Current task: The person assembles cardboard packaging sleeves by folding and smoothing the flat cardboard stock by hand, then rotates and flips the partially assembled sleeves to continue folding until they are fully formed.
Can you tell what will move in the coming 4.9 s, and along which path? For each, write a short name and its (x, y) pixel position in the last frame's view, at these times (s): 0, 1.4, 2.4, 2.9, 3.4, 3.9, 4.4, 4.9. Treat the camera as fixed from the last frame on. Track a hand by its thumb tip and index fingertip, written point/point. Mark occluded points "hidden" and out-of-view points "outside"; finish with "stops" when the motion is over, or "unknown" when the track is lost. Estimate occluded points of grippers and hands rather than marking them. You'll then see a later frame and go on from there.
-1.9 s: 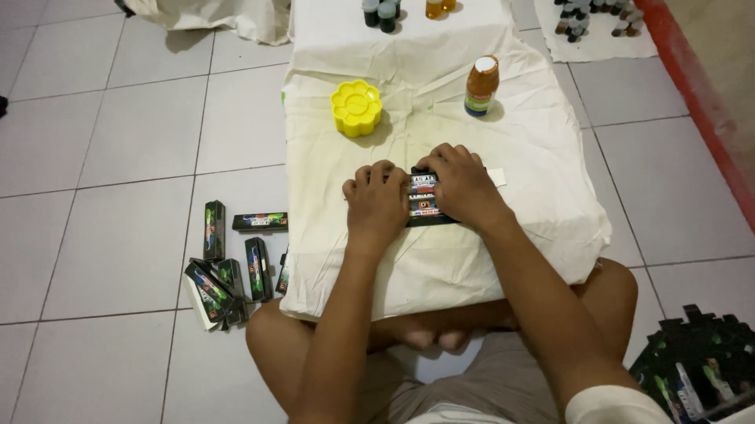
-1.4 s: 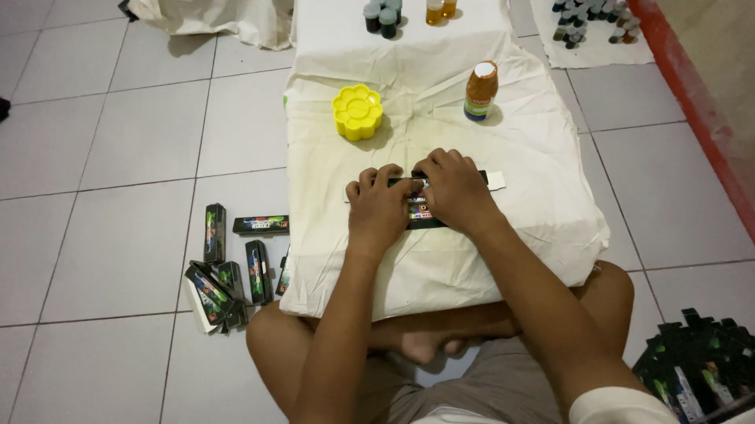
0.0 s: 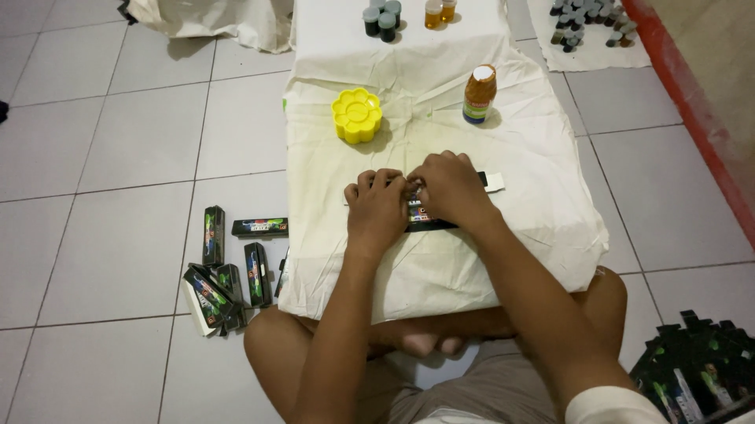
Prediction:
left hand: (402, 197)/(407, 196) (404, 194)/(412, 192) (404, 195)/(413, 190) (402, 196)/(413, 190) (405, 192)/(400, 172) (401, 197)/(371, 184) (406, 201)/(386, 172) (390, 192)/(381, 191)
right hand: (425, 192)/(416, 185) (446, 190)/(441, 183) (465, 184)/(468, 182) (456, 193)/(468, 199) (440, 198)/(423, 188) stops

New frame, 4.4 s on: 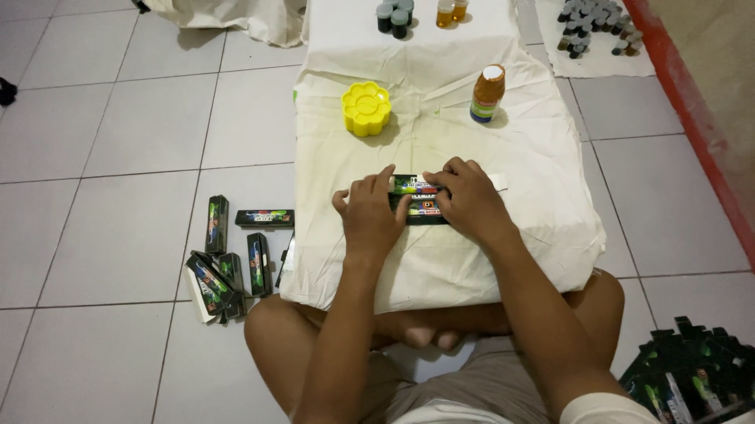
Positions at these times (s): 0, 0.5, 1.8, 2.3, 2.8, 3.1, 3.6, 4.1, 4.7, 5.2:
left hand: (410, 197)/(392, 167) (394, 187)/(385, 186) (407, 196)/(420, 193) (398, 197)/(424, 179) (401, 196)/(420, 188) (401, 194)/(417, 187) (436, 197)/(428, 174) (404, 191)/(405, 170) (416, 213)/(409, 201) (414, 226)/(406, 211)
right hand: (444, 193)/(427, 181) (446, 193)/(431, 183) (481, 185)/(465, 175) (450, 190)/(434, 163) (448, 192)/(427, 182) (447, 188)/(438, 181) (451, 188)/(440, 180) (446, 189)/(442, 176) (440, 211)/(445, 203) (399, 233)/(406, 195)

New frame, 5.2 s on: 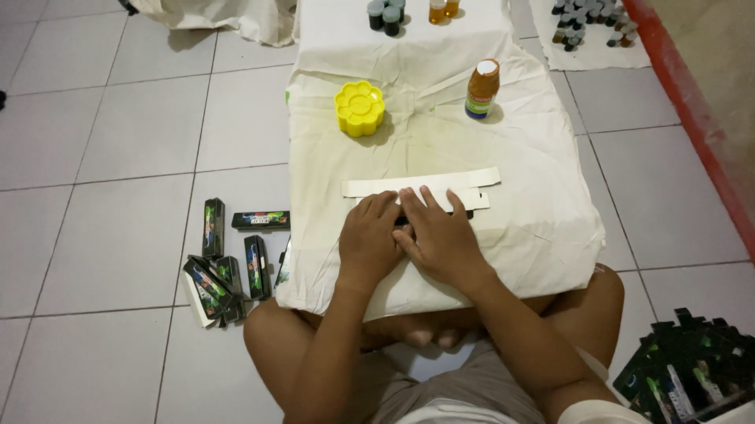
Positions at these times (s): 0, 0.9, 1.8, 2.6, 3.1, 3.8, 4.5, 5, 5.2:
left hand: (410, 225)/(402, 210) (465, 216)/(444, 189) (388, 213)/(384, 198) (383, 190)/(374, 188) (382, 191)/(374, 188) (418, 197)/(405, 176) (399, 194)/(392, 182) (397, 189)/(393, 180) (394, 188)/(392, 177)
right hand: (394, 232)/(401, 194) (472, 214)/(459, 184) (459, 210)/(458, 193) (461, 196)/(451, 183) (398, 205)/(400, 185) (466, 196)/(462, 171) (461, 191)/(461, 174) (436, 187)/(419, 167) (436, 189)/(419, 164)

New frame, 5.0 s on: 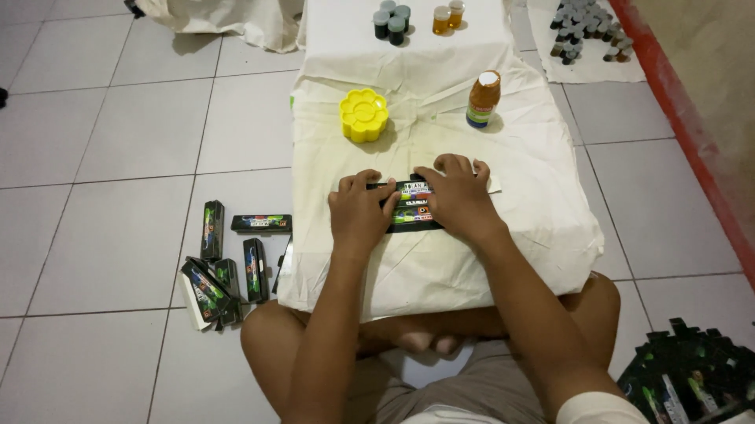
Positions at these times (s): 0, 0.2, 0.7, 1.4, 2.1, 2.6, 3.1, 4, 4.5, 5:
left hand: (399, 195)/(394, 186) (396, 194)/(394, 183) (394, 196)/(410, 185) (414, 193)/(411, 186) (400, 198)/(400, 185) (403, 200)/(405, 173) (420, 228)/(412, 212) (441, 212)/(412, 206) (409, 206)/(399, 185) (395, 211)/(390, 184)
right hand: (437, 194)/(420, 174) (437, 196)/(421, 171) (433, 196)/(422, 191) (438, 188)/(430, 181) (439, 188)/(430, 185) (429, 194)/(434, 178) (424, 234)/(437, 220) (468, 210)/(465, 188) (476, 209)/(466, 189) (471, 211)/(491, 194)

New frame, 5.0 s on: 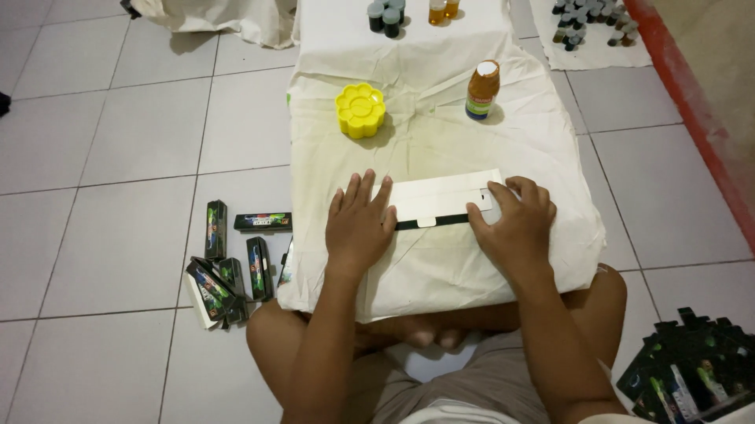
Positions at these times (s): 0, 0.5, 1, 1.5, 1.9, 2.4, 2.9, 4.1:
left hand: (392, 208)/(387, 181) (391, 208)/(387, 181) (392, 208)/(387, 181) (391, 209)/(387, 182) (391, 210)/(386, 183) (398, 207)/(341, 187) (383, 224)/(357, 219) (389, 217)/(378, 220)
right hand: (470, 206)/(490, 188) (475, 201)/(492, 197) (471, 205)/(479, 191) (466, 208)/(468, 204) (465, 213)/(469, 212) (460, 209)/(472, 216) (457, 210)/(473, 216) (459, 210)/(468, 208)

